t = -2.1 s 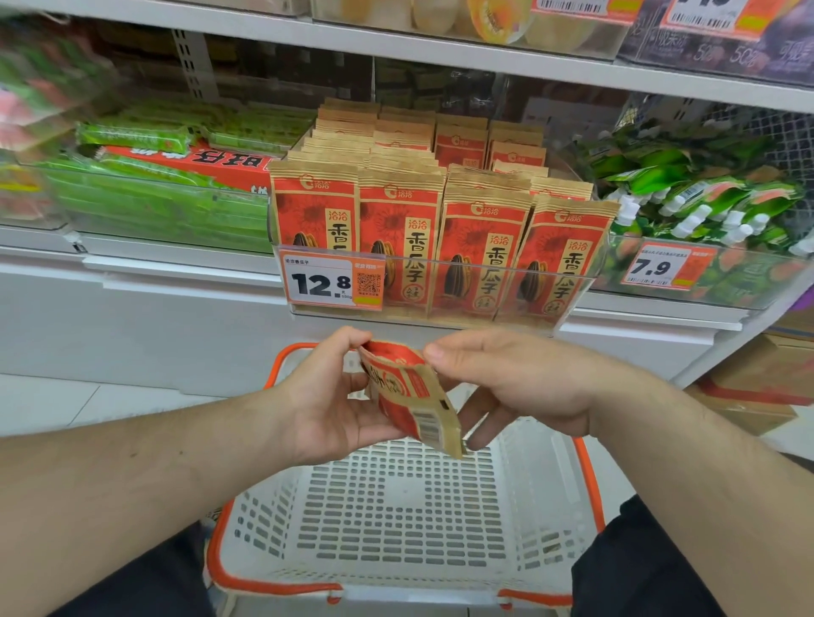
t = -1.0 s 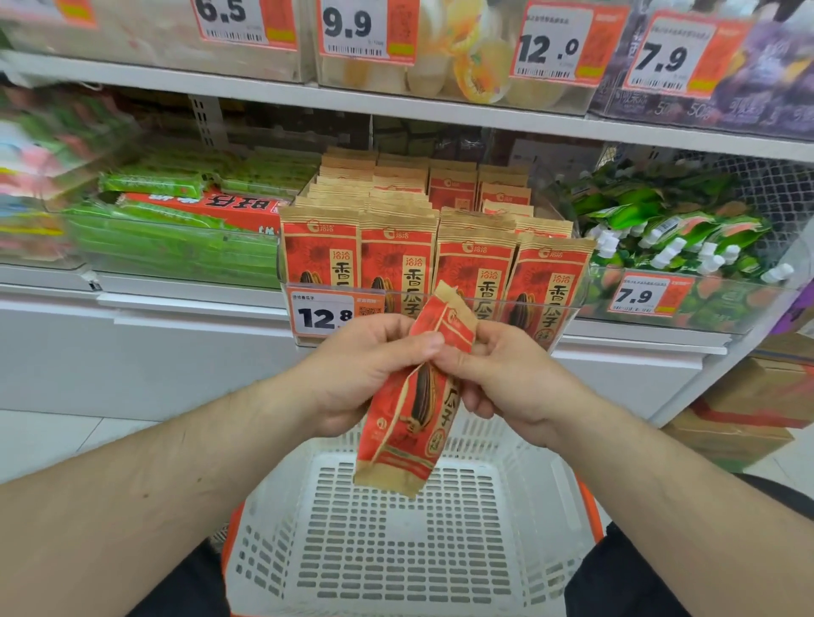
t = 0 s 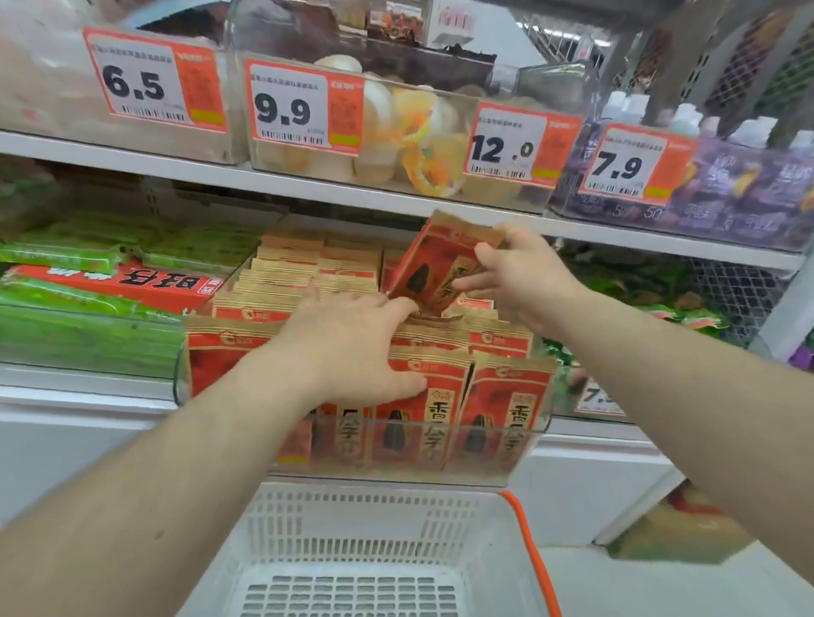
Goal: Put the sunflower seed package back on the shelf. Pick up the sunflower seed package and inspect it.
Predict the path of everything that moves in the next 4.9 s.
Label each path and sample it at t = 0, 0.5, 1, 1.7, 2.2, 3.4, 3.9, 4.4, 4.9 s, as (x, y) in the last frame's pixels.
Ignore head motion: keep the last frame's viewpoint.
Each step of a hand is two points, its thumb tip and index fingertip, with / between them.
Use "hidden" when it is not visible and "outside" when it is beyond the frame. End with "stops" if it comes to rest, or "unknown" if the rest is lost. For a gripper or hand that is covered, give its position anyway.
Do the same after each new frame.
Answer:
red and tan sunflower seed packet: (440, 265) (408, 297) (411, 288) stops
red and tan sunflower seed packet: hidden hidden (423, 326) (449, 215) (394, 491) (384, 539) (379, 541) (375, 537) (380, 559)
left hand: (438, 372)/(421, 297) (427, 369)/(417, 313) (415, 364)/(406, 318) (408, 283)/(353, 199) (382, 393)/(400, 407) (353, 447)/(365, 446) (346, 447)/(354, 444) (341, 446)/(351, 444) (386, 468)/(361, 492)
right hand: (477, 246)/(465, 245) (435, 275)/(434, 285) (401, 324)/(405, 333) (538, 116)/(514, 134) (398, 361)/(418, 386) (400, 516)/(407, 561) (393, 572)/(390, 586) outside/(371, 554) outside/(354, 548)

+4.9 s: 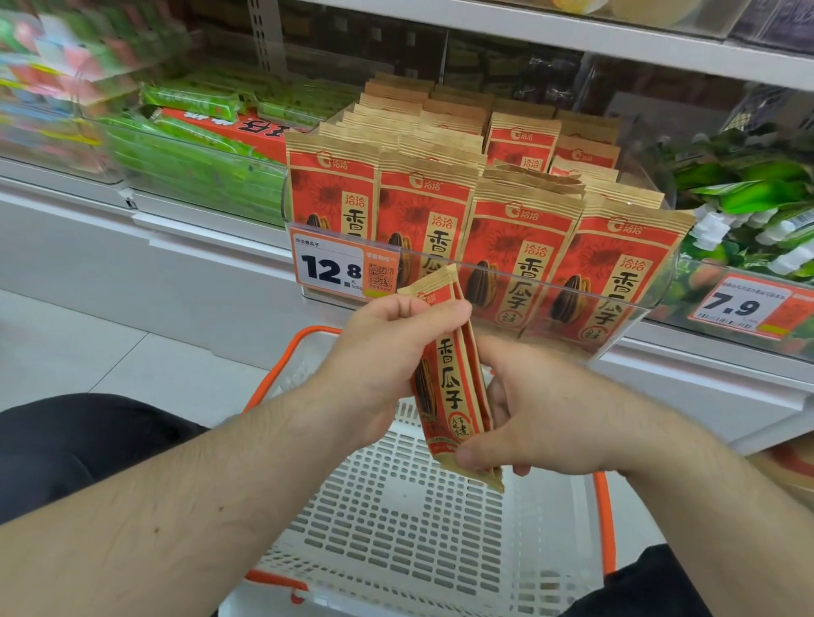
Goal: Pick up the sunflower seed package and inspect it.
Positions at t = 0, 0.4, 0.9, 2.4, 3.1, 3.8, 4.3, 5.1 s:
red and tan sunflower seed packet: (449, 378) (457, 385) (458, 389) (446, 372) (454, 364) (450, 349) (439, 345) (446, 351)
left hand: (467, 302)/(439, 320) (466, 311)/(469, 324) (454, 312)/(473, 318) (436, 291)/(466, 300) (437, 284)/(448, 287) (429, 284)/(438, 282) (418, 277)/(426, 274) (450, 276)/(427, 302)
right hand: (452, 460)/(427, 365) (471, 318)/(473, 375) (468, 388)/(454, 345) (427, 409)/(445, 304) (490, 295)/(487, 349) (463, 340)/(456, 357) (455, 391)/(441, 371) (450, 440)/(422, 338)

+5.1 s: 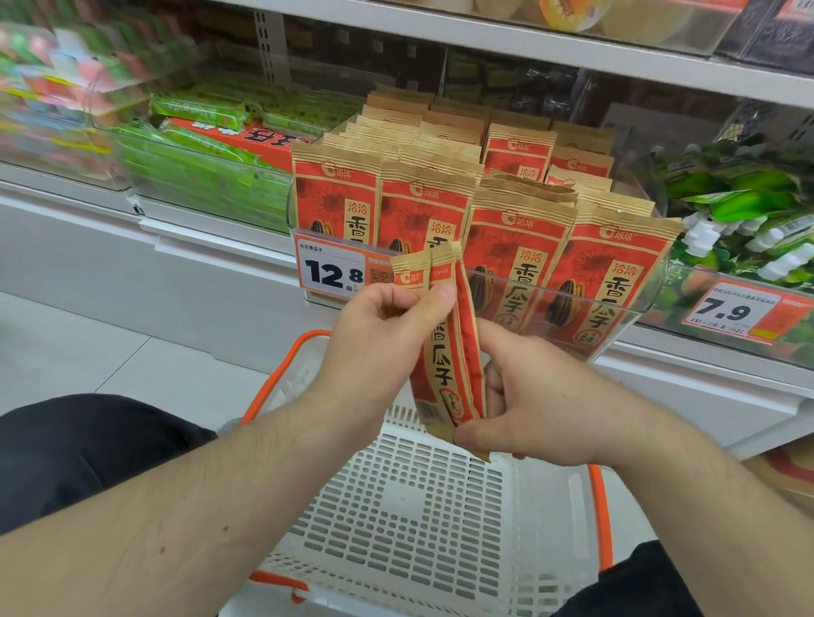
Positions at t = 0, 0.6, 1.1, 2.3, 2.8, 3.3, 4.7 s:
red and tan sunflower seed packet: (444, 352) (458, 374) (459, 379) (458, 374) (463, 375) (474, 343) (442, 296)
left hand: (448, 280)/(427, 305) (467, 320)/(459, 331) (455, 319)/(471, 331) (450, 309)/(452, 325) (500, 387)/(437, 341) (492, 387)/(454, 349) (457, 269)/(437, 259)
right hand: (448, 438)/(422, 340) (472, 304)/(469, 354) (459, 340)/(436, 336) (470, 454)/(415, 340) (459, 431)/(437, 368) (490, 328)/(456, 300) (465, 337)/(435, 268)

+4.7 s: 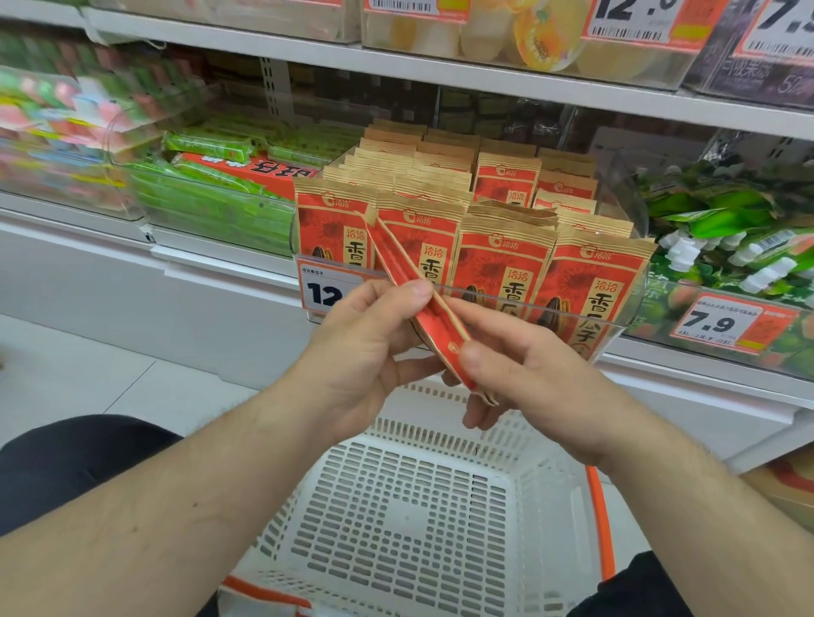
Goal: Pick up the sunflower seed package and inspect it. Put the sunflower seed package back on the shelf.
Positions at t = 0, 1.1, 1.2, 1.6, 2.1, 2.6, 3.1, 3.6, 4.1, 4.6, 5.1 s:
red and tan sunflower seed packet: (430, 315) (462, 304) (471, 301) (587, 127) (534, 169) (501, 189) (502, 195) (499, 187) stops
red and tan sunflower seed packet: hidden hidden hidden hidden (521, 198) (521, 198) (521, 198) (518, 209) (593, 53) (525, 243) (508, 390)
left hand: (445, 290)/(429, 280) (452, 312)/(439, 295) (446, 287)/(446, 278) (472, 107)/(488, 113) (522, 241)/(519, 187) (526, 228)/(523, 186) (522, 227)/(528, 178) (517, 225)/(513, 202) (517, 164)/(515, 130) (520, 170)/(529, 182) (500, 332)/(498, 345)
right hand: (451, 352)/(426, 289) (455, 359)/(461, 305) (489, 296)/(492, 277) (614, 131)/(603, 137) (543, 177)/(541, 167) (508, 184)/(502, 141) (526, 166)/(527, 146) (525, 223)/(526, 226) (703, 40)/(682, 54) (596, 156)/(587, 181) (560, 306)/(551, 353)

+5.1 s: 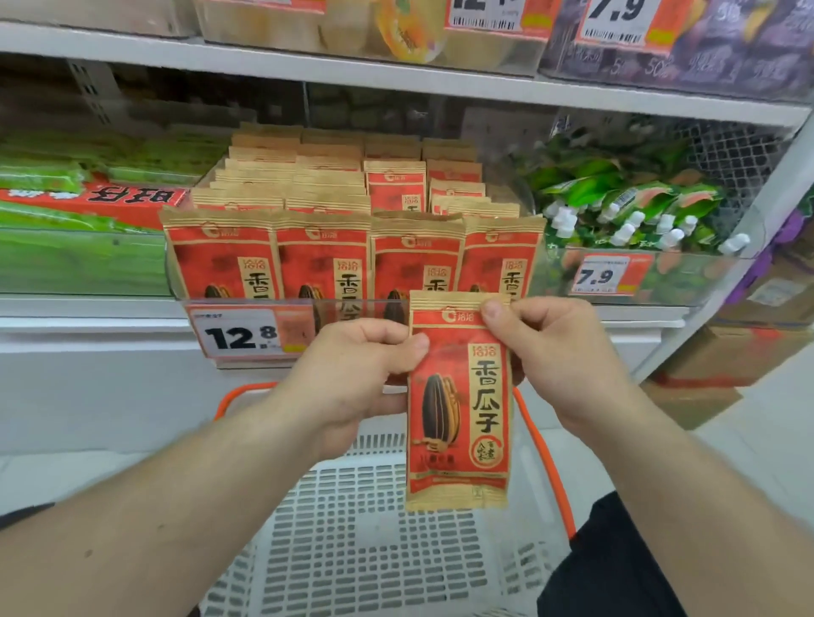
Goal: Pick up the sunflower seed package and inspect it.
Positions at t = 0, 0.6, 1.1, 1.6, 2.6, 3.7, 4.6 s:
red and tan sunflower seed packet: (459, 399) (443, 392) (432, 385) (430, 385) (447, 431) (448, 427) (440, 426)
left hand: (433, 338)/(435, 351) (417, 334)/(423, 336) (405, 324)/(406, 322) (402, 326)/(400, 322) (461, 402)/(435, 406) (446, 368)/(444, 377) (440, 364)/(462, 367)
right hand: (482, 299)/(483, 344) (467, 353)/(462, 383) (456, 380)/(445, 395) (448, 449)/(439, 392) (452, 363)/(446, 405) (449, 458)/(500, 462) (421, 453)/(458, 415)

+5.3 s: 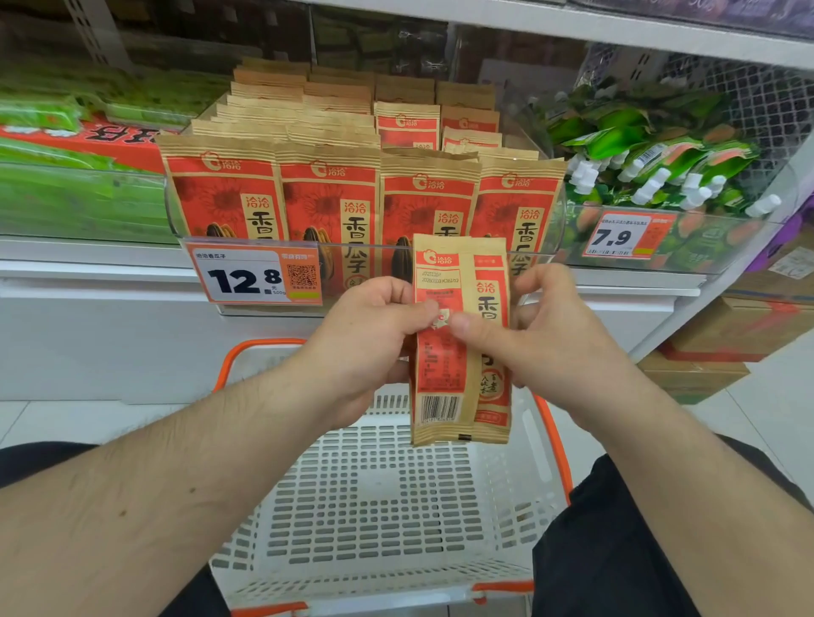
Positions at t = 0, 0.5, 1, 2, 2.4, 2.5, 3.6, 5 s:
red and tan sunflower seed packet: (460, 340) (467, 351) (460, 339) (446, 348) (454, 368) (454, 370) (454, 367) (443, 366)
left hand: (437, 303)/(432, 308) (437, 317)/(426, 322) (427, 303)/(419, 313) (479, 312)/(433, 327) (472, 337)/(459, 346) (468, 336)/(466, 346) (479, 356)/(437, 341) (430, 312)/(442, 346)
right hand: (442, 316)/(504, 291) (501, 278)/(479, 316) (478, 352)/(461, 345) (478, 321)/(442, 325) (478, 300)/(471, 336) (476, 304)/(471, 341) (459, 447)/(421, 354) (456, 377)/(413, 341)

